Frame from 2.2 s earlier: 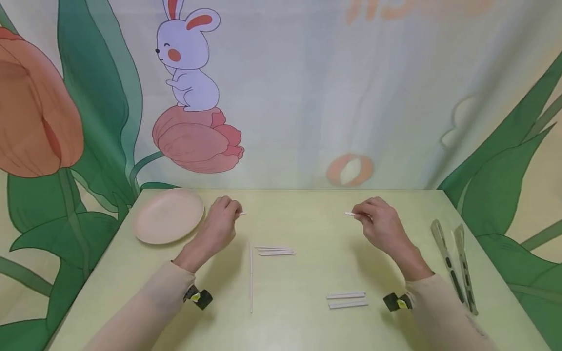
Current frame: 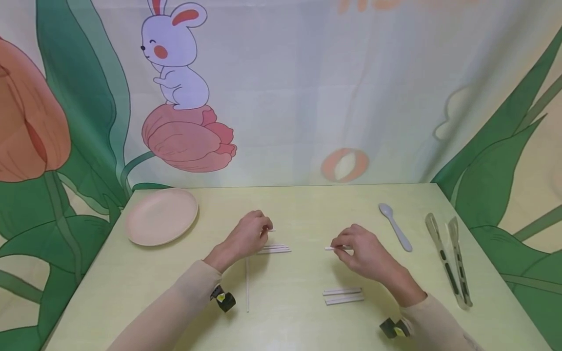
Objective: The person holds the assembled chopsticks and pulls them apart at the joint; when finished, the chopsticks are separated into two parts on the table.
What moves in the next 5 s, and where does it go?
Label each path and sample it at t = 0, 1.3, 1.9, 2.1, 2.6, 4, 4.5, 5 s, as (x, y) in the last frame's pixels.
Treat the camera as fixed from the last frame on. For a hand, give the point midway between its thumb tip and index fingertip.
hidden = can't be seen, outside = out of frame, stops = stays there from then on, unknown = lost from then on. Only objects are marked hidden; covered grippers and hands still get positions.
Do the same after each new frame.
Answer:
thin white chopstick half: (269, 231) (275, 238) (275, 242) (276, 243) (276, 243) (267, 244) stops
thick white chopstick half: (335, 249) (332, 262) (332, 266) (333, 268) (333, 269) (334, 279) stops
left hand: (270, 227) (275, 232) (277, 235) (277, 236) (277, 237) (266, 245) (260, 259) (255, 263)
right hand: (330, 244) (327, 256) (327, 260) (327, 262) (327, 262) (328, 272) (330, 275) (331, 276)

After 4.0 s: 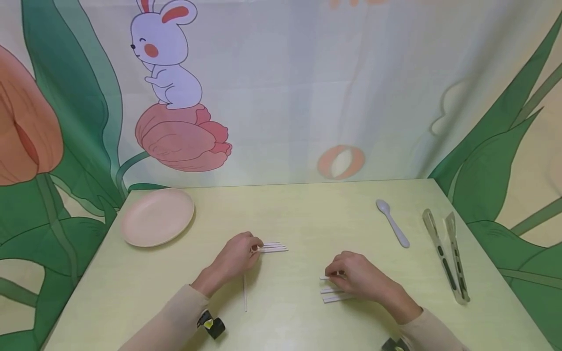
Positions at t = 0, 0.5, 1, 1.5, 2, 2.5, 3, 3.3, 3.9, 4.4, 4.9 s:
thin white chopstick half: (246, 293) (246, 293) (246, 293) (245, 294) (245, 294) (241, 292) (239, 293) (235, 292) (236, 272) (238, 258) (244, 247)
thick white chopstick half: (245, 276) (245, 276) (245, 276) (236, 258) (239, 256) (238, 255) (237, 254) (236, 254) (236, 251) (238, 239) (251, 234)
left hand: (263, 244) (257, 258) (252, 262) (249, 268) (249, 269) (246, 270) (243, 270) (241, 270) (239, 263) (242, 250) (247, 242)
right hand: (325, 270) (327, 273) (328, 274) (328, 274) (328, 275) (327, 275) (327, 276) (327, 276) (325, 269) (321, 254) (316, 237)

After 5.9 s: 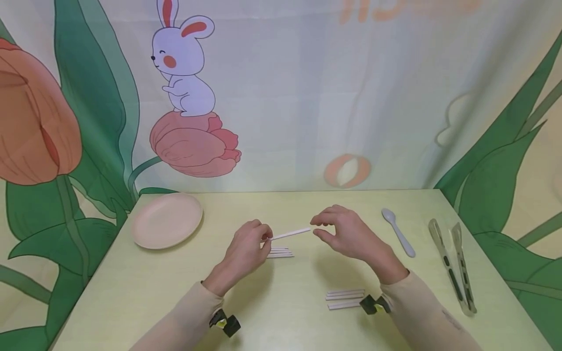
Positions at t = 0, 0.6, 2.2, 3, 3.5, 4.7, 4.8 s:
thin white chopstick half: (268, 240) (280, 237) (230, 221) (249, 228) (258, 227) (269, 232) (269, 231)
thick white chopstick half: (297, 232) (305, 237) (353, 224) (340, 232) (340, 238) (337, 258) (337, 261)
left hand: (271, 235) (284, 234) (237, 220) (253, 225) (262, 224) (273, 228) (273, 228)
right hand: (311, 224) (305, 227) (345, 221) (336, 228) (337, 233) (334, 252) (333, 253)

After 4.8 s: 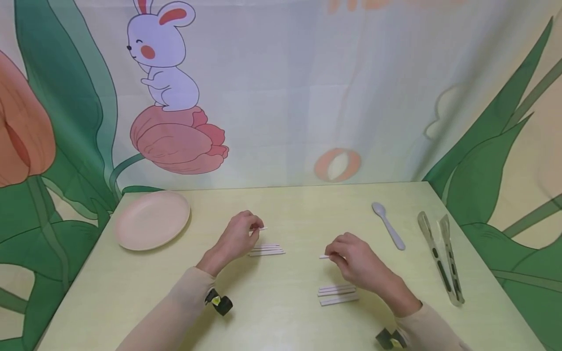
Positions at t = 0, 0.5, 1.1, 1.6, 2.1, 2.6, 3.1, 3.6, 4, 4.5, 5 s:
thin white chopstick half: (259, 229) (263, 233) (266, 238) (266, 240) (266, 241) (266, 241) (266, 241) (265, 242) (265, 242) (266, 242) hidden
thick white chopstick half: (328, 257) (328, 263) (327, 269) (327, 272) (327, 277) (326, 283) (325, 284) (325, 284) (324, 284) (324, 284) hidden
left hand: (263, 225) (266, 229) (267, 232) stops
right hand: (325, 250) (324, 256) (324, 261) (323, 264) (322, 269) (322, 274) stops

